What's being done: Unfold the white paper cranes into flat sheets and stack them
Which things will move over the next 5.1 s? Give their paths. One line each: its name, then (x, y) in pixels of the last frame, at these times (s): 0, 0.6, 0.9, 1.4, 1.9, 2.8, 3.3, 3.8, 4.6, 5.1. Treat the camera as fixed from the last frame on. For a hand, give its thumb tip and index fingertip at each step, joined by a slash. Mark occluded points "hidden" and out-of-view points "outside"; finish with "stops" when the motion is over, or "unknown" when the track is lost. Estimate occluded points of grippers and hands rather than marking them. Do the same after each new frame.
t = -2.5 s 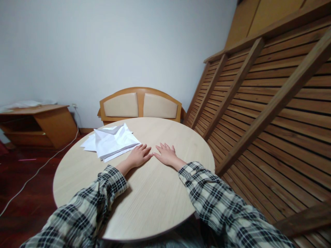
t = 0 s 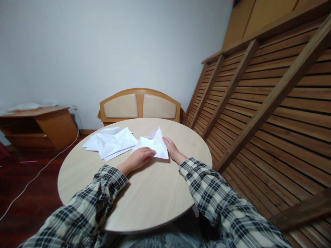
creased white paper sheet: (152, 143) (151, 143) (151, 144) (150, 143) (150, 146) (149, 139) (144, 143) (141, 143) (148, 148) (148, 148)
left hand: (150, 156)/(157, 155) (139, 142)/(134, 134) (138, 144)/(137, 143) (137, 143)/(136, 144) (136, 143)/(137, 141) (127, 135)/(134, 136) (146, 144)/(151, 146) (141, 141)/(143, 141) (148, 149)/(148, 144) (148, 148)/(148, 144)
right hand: (161, 138)/(158, 139) (162, 143)/(162, 140) (162, 142)/(162, 139) (160, 143)/(161, 140) (161, 143)/(161, 141) (166, 140)/(164, 139) (161, 146)/(154, 142) (156, 150)/(148, 145) (155, 143)/(153, 148) (155, 143)/(155, 149)

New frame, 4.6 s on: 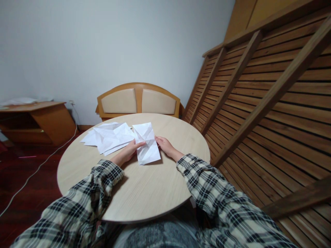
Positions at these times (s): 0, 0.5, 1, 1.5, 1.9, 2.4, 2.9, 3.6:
creased white paper sheet: (146, 143) (146, 142) (146, 141) (145, 141) (145, 140) (145, 140) (146, 136) (146, 133)
left hand: (147, 144)/(147, 139) (147, 143)/(147, 139) (145, 141)/(145, 136) (146, 142)/(144, 138) (145, 141)/(144, 138) (144, 141)/(144, 139) (142, 139)/(140, 142) (145, 142)/(145, 143)

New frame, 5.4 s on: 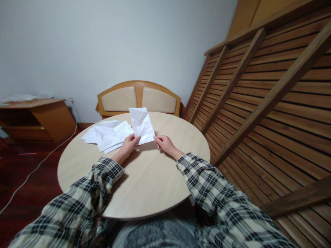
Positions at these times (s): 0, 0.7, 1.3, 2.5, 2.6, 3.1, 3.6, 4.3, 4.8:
creased white paper sheet: (142, 125) (147, 132) (148, 139) (148, 149) (147, 149) (147, 151) (146, 153) (148, 152) (147, 145)
left hand: (142, 137)/(140, 139) (145, 139)/(146, 139) (145, 140)/(146, 140) (147, 141)/(147, 142) (147, 142)/(147, 142) (148, 143)/(149, 143) (147, 141)/(147, 144) (147, 143)/(148, 146) (145, 140)/(144, 144)
right hand: (154, 138)/(156, 144) (153, 138)/(153, 142) (154, 136)/(154, 144) (150, 144)/(150, 146) (150, 144)/(150, 146) (151, 141)/(151, 144) (154, 136)/(155, 143) (158, 132)/(158, 139) (155, 135)/(155, 142)

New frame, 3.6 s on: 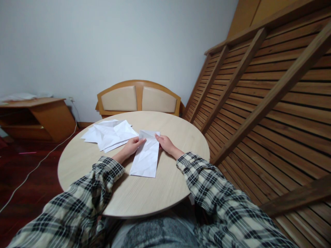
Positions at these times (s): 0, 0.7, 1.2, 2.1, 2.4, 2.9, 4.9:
creased white paper sheet: (146, 152) (148, 152) (147, 144) (146, 137) (145, 138) (150, 136) (142, 130)

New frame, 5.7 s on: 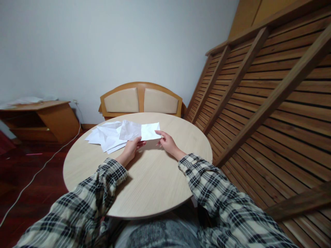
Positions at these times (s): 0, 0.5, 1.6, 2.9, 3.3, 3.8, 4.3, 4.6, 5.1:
creased white paper sheet: (140, 131) (142, 133) (141, 131) (143, 131) (144, 131) (147, 134) (144, 132) stops
left hand: (142, 138)/(143, 138) (144, 137)/(144, 139) (142, 138)/(144, 141) (146, 139)/(147, 144) (147, 140)/(149, 144) (150, 143)/(150, 146) (148, 141)/(148, 143) (146, 139)/(146, 142) (147, 140)/(149, 144)
right hand: (161, 140)/(155, 132) (162, 142)/(154, 135) (160, 141)/(154, 138) (156, 138)/(156, 137) (156, 137)/(159, 139) (157, 136)/(160, 137) stops

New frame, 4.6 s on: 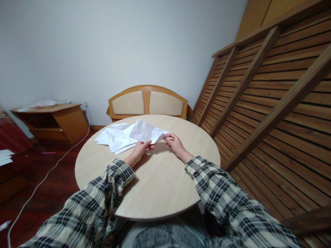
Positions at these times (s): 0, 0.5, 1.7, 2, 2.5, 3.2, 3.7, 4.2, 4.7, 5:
left hand: (152, 141)/(152, 144) (153, 142)/(155, 146) (155, 139)/(158, 148) (155, 140)/(156, 146) (153, 141)/(154, 145) (154, 141)/(155, 146) (157, 143)/(157, 149) (155, 143)/(153, 152) (154, 143)/(152, 148) (153, 141)/(151, 149)
right hand: (163, 138)/(164, 137) (164, 137)/(166, 137) (166, 135)/(169, 139) (164, 137)/(167, 138) (162, 140)/(165, 138) (164, 136)/(164, 139) (158, 141)/(162, 150) (165, 135)/(163, 147) (170, 132)/(167, 144) (172, 131)/(168, 143)

